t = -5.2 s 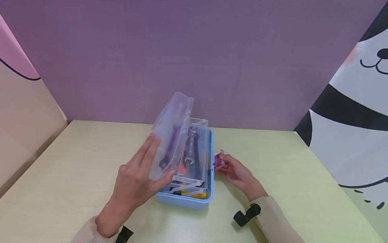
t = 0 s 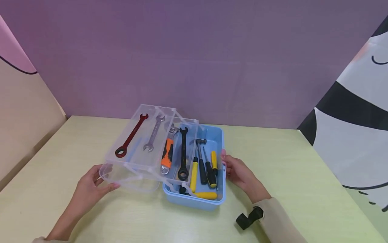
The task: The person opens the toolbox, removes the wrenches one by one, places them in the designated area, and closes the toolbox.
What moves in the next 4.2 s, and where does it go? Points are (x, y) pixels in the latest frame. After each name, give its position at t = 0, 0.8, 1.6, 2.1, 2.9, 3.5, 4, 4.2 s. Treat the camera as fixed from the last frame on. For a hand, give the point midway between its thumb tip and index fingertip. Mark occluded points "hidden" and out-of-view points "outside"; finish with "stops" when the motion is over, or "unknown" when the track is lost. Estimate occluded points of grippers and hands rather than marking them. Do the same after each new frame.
right hand: (226, 156) (226, 157) (228, 158) (236, 148) (218, 133) (203, 131) (193, 133) (192, 132)

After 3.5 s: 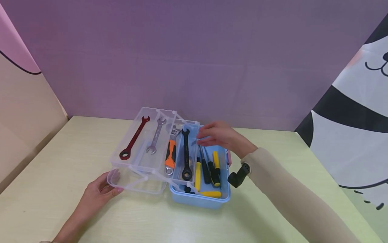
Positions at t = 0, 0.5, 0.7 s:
right hand: (204, 131) (195, 133) (194, 133)

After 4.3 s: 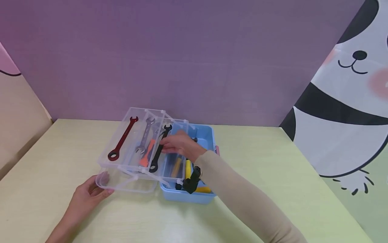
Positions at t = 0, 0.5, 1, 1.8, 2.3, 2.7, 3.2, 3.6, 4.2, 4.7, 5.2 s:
black combination wrench: (160, 148) (161, 148) (167, 147) (176, 146) (186, 144) (195, 141) (207, 143) (217, 144) (228, 150) (231, 159) (231, 164)
right hand: (170, 140) (168, 144) (175, 141) (182, 141) (190, 138) (199, 136) (212, 137) (220, 139) (231, 145) (232, 153) (233, 158)

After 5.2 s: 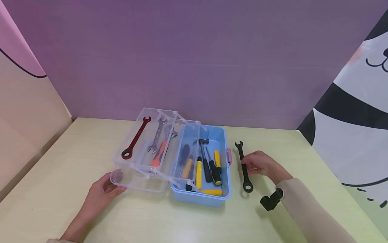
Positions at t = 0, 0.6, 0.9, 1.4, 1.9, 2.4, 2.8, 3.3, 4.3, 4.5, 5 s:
right hand: (245, 161) (246, 165) (246, 166) (247, 168) (248, 169) (249, 168) (251, 165) (250, 156) (232, 139) (225, 137) (206, 135)

